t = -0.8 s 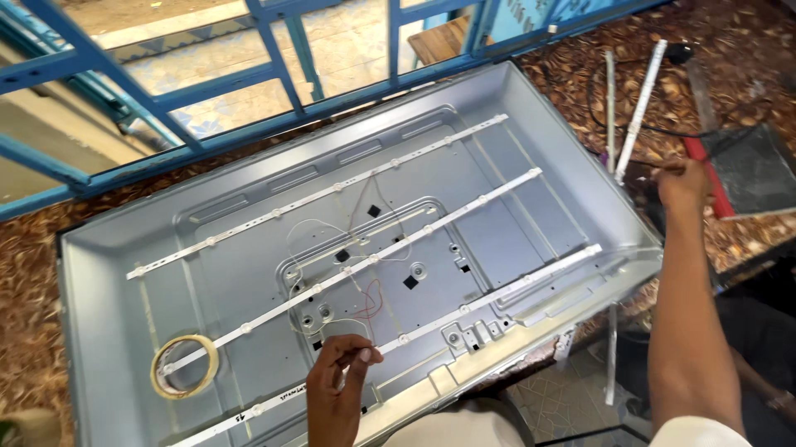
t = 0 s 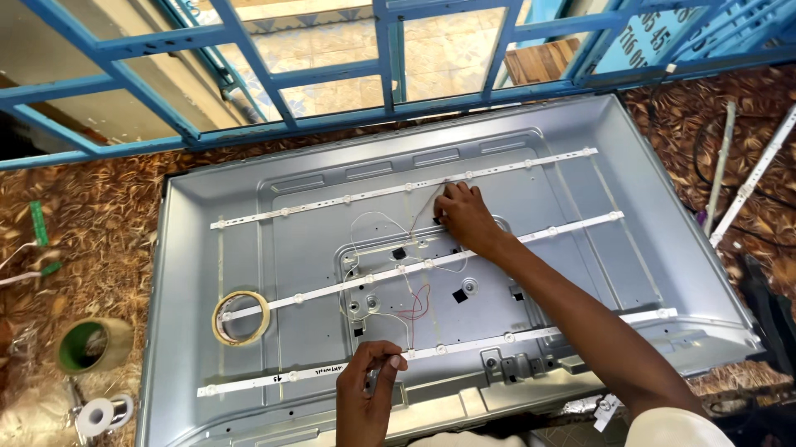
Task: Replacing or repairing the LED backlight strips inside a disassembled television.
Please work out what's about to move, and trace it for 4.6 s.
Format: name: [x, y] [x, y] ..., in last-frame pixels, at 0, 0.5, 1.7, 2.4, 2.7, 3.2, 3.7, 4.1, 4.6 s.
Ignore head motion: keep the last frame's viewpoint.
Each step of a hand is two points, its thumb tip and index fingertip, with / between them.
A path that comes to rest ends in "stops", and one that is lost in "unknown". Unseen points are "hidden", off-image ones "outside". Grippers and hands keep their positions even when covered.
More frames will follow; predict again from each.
roll of cream masking tape: [240, 318] [240, 318] [240, 318] [240, 318] [240, 318] [240, 318] [240, 318] [241, 321] [225, 323]
small black square of tape: [439, 220] [439, 220] [439, 220] [470, 218] [485, 217] [513, 215] [634, 249] [614, 219] [610, 219]
left hand: [394, 356]/[401, 356] [427, 356]/[433, 354] [404, 374]/[412, 372] [409, 375]/[416, 372] [415, 374]/[421, 369] [419, 370]/[427, 367] [309, 324]/[309, 308] [261, 340]/[257, 313] [249, 342]/[246, 332]
right hand: [443, 218]/[438, 216] [472, 224]/[468, 216] [442, 215]/[429, 209] [460, 219]/[448, 218] [464, 227]/[450, 223] [521, 211]/[520, 214] [634, 254]/[643, 253] [617, 224]/[623, 218] [614, 221]/[616, 215]

